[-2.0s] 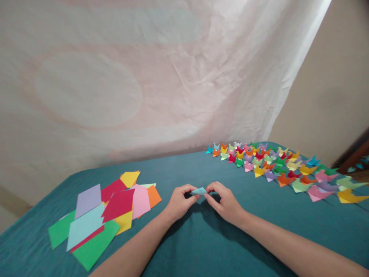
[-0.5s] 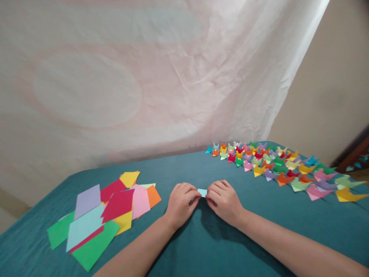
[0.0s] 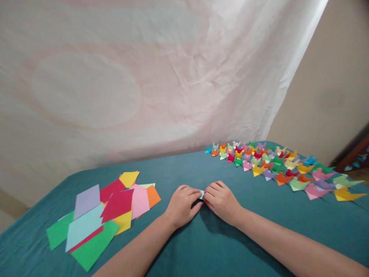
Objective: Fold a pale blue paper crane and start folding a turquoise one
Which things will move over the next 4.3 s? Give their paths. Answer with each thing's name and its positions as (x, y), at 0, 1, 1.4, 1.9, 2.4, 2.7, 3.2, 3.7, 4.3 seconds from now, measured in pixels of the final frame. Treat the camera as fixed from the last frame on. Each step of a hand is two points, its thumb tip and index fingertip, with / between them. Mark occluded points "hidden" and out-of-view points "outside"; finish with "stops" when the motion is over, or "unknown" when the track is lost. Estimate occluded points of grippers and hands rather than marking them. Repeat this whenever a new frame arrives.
left hand: (202, 204)/(207, 197) (200, 201)/(203, 193) (200, 201)/(204, 193) (200, 201)/(203, 193) (200, 200)/(203, 193) (200, 200)/(203, 193) (201, 200)/(203, 192) (201, 201)/(203, 190) (197, 197)/(202, 190)
right hand: (204, 198)/(206, 200) (217, 193)/(210, 194) (216, 194)/(209, 194) (216, 194)/(209, 193) (216, 194)/(210, 195) (215, 196)/(209, 199) (212, 199)/(205, 199) (209, 197)/(202, 196) (214, 193)/(209, 195)

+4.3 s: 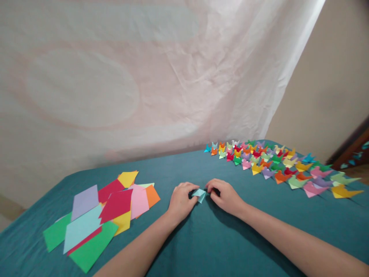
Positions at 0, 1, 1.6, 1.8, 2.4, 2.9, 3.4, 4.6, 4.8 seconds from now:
right hand: (213, 192)/(208, 194) (201, 192)/(199, 192) (200, 192)/(201, 191) (199, 192)/(201, 192) (200, 192)/(201, 192) stops

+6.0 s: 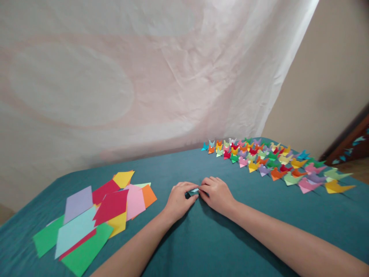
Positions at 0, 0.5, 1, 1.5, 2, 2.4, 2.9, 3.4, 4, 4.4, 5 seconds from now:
left hand: (197, 196)/(201, 187) (197, 196)/(201, 189) (197, 197)/(201, 189) (197, 196)/(202, 191) (197, 197)/(203, 191) (197, 198)/(202, 191) (196, 206)/(203, 191) stops
right hand: (200, 190)/(199, 192) (203, 191)/(201, 192) (205, 196)/(200, 195) (206, 198)/(204, 197) (206, 198)/(204, 197) (206, 198)/(200, 197) (206, 199)/(199, 199) (205, 203)/(199, 204) (206, 193)/(200, 196) (208, 192)/(200, 193) (204, 201)/(199, 203)

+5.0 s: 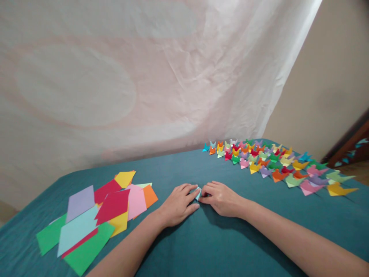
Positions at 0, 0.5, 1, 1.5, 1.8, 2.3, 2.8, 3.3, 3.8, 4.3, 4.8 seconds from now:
right hand: (206, 201)/(201, 203) (207, 195)/(200, 197) (205, 198)/(200, 200) (205, 202)/(199, 207) (204, 197)/(198, 201) (206, 192)/(200, 195) (207, 191)/(201, 191) (208, 192)/(203, 191) (207, 193)/(199, 192) (205, 195)/(198, 197) (205, 196)/(197, 195)

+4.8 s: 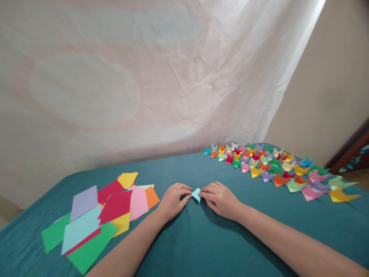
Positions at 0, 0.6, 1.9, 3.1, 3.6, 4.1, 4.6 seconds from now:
left hand: (191, 196)/(195, 196) (193, 196)/(197, 195) (197, 192)/(198, 196) (194, 199)/(200, 189) stops
right hand: (206, 199)/(199, 197) (202, 194)/(198, 193) (201, 190)/(195, 189) (200, 192)/(198, 190) stops

